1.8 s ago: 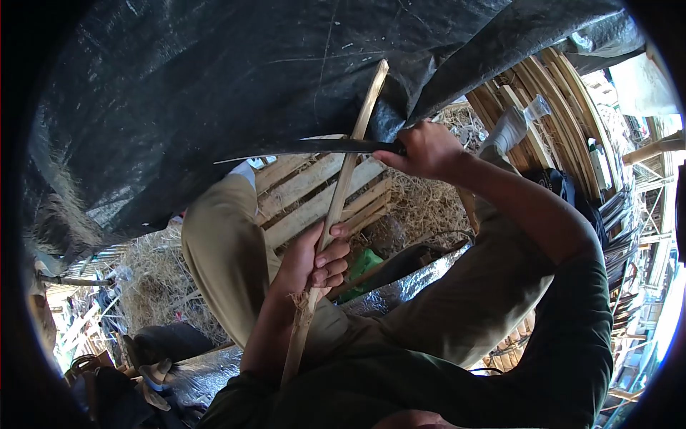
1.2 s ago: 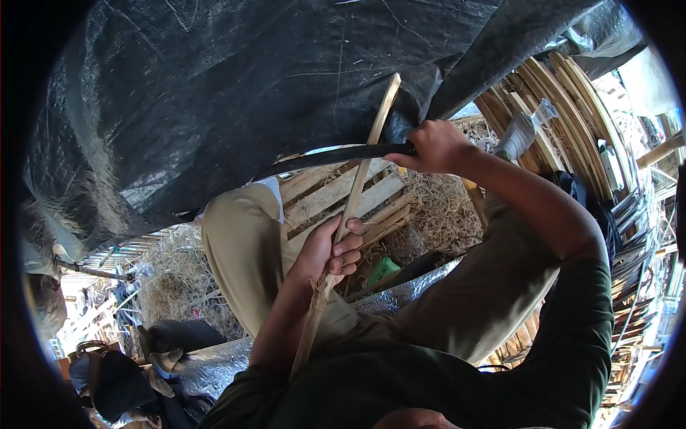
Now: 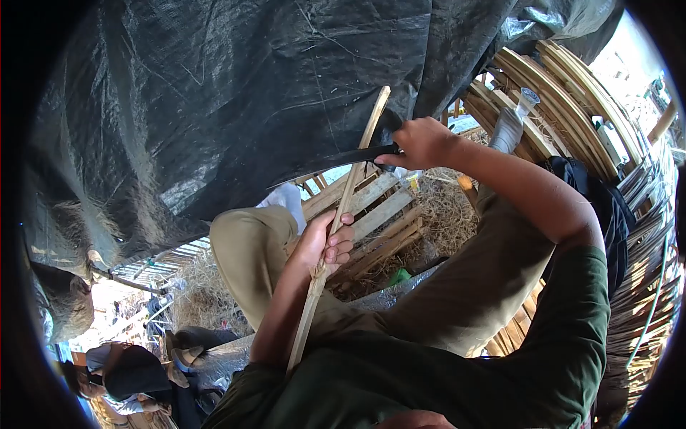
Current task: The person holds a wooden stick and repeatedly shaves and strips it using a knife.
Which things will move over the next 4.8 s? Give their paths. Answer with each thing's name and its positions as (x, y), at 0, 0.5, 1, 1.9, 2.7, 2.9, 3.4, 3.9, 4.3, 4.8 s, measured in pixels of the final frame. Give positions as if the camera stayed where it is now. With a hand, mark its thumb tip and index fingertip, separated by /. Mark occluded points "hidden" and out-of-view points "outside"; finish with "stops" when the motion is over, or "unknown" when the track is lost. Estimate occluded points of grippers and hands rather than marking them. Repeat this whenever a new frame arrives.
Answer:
long pale wooden stick: (339, 219) (327, 206) (325, 195) (323, 193) (331, 200) (336, 203) (331, 197) (334, 210) (325, 206) (327, 198)
large dark-bladed knife: (362, 154) (346, 145) (325, 174) (330, 177) (345, 159) (337, 174) (354, 123) (355, 145) (335, 153) (336, 156)
left hand: (341, 209)/(345, 221) (330, 195)/(332, 207) (320, 194)/(327, 210) (316, 201)/(318, 214) (324, 205)/(326, 221) (328, 208)/(331, 224) (329, 194)/(330, 207) (339, 196)/(334, 210) (329, 185)/(334, 199) (329, 182)/(332, 197)
right hand: (382, 162)/(415, 149) (377, 155)/(397, 138) (354, 179)/(386, 169) (361, 176)/(389, 170) (365, 165)/(398, 169) (361, 176)/(393, 177) (372, 140)/(398, 155) (387, 150)/(397, 150) (367, 159)/(390, 164) (366, 162)/(384, 168)

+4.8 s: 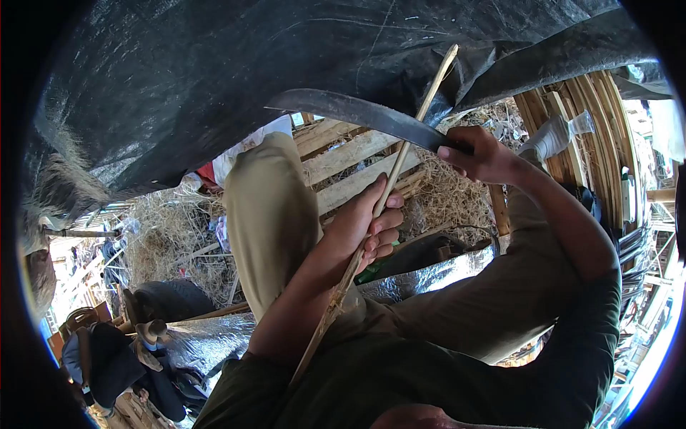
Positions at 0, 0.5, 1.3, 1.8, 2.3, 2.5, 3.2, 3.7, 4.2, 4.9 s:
long pale wooden stick: (381, 204) (389, 212) (397, 225) (378, 227) (363, 240) (359, 258) (346, 273) (349, 259) (375, 279) (418, 255)
large dark-bladed knife: (386, 120) (369, 167) (404, 107) (386, 143) (354, 185) (363, 201) (377, 224) (381, 209) (412, 226) (426, 208)
left hand: (386, 175)/(391, 207) (393, 182)/(402, 212) (407, 210)/(410, 226) (384, 209)/(389, 231) (377, 200)/(397, 213) (381, 220)/(393, 231) (374, 232)/(390, 235) (376, 214)/(391, 216) (411, 238)/(420, 240) (428, 231)/(428, 248)
right hand: (438, 152)/(453, 163) (429, 194)/(444, 175) (457, 140)/(485, 143) (423, 165)/(461, 175) (389, 230)/(404, 215) (393, 246)/(406, 234) (380, 291)/(388, 268) (383, 244)/(394, 226) (500, 201)/(429, 207) (465, 245)/(466, 233)

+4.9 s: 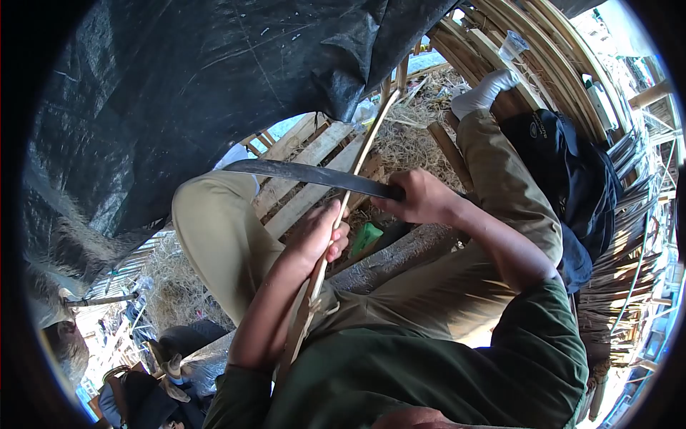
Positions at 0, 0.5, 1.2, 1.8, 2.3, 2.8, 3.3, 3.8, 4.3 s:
long pale wooden stick: (336, 225) (324, 196) (328, 213) (334, 213) (340, 224) (348, 228) stops
large dark-bladed knife: (332, 179) (355, 135) (398, 114) (369, 136) (369, 146) (350, 178) (365, 161) (353, 172) (368, 153)
left hand: (337, 199)/(346, 216) (318, 181)/(329, 209) (339, 172)/(344, 200) (327, 208)/(337, 231) (336, 214)/(342, 234) (347, 221)/(352, 236) (345, 214)/(351, 234) (346, 216)/(353, 234) (342, 209)/(352, 229)
right hand: (384, 202)/(390, 191) (405, 177)/(409, 174) (422, 145)/(422, 160) (393, 161)/(398, 164) (389, 166)/(397, 171) (375, 195)/(384, 197) (383, 181)/(394, 194) (377, 188)/(385, 195) (385, 177)/(396, 190)

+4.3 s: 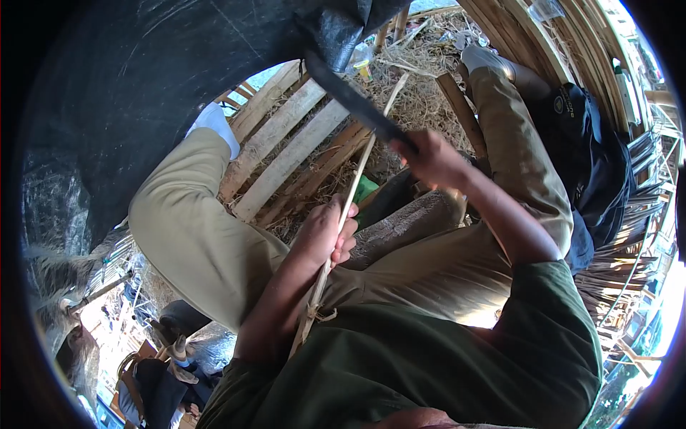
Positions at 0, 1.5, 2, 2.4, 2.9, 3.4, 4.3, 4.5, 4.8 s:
long pale wooden stick: (344, 212) (345, 222) (345, 220) (347, 229) (334, 227) (331, 226) stops
large dark-bladed knife: (370, 116) (350, 145) (365, 122) (375, 127) (349, 141) (366, 127) (338, 148) (355, 134) (351, 134)
left hand: (339, 192)/(352, 216) (338, 205)/(353, 228) (337, 199)/(351, 222) (340, 200)/(353, 225) (329, 205)/(343, 225) (323, 205)/(338, 228) (324, 205)/(339, 227) (328, 201)/(341, 223) (323, 198)/(338, 219)
right hand: (392, 149)/(404, 163) (379, 169)/(388, 170) (391, 143)/(406, 158) (398, 158)/(413, 172) (377, 162)/(387, 169) (381, 148)/(390, 161) (364, 166)/(376, 174) (369, 162)/(380, 173) (370, 162)/(381, 178)

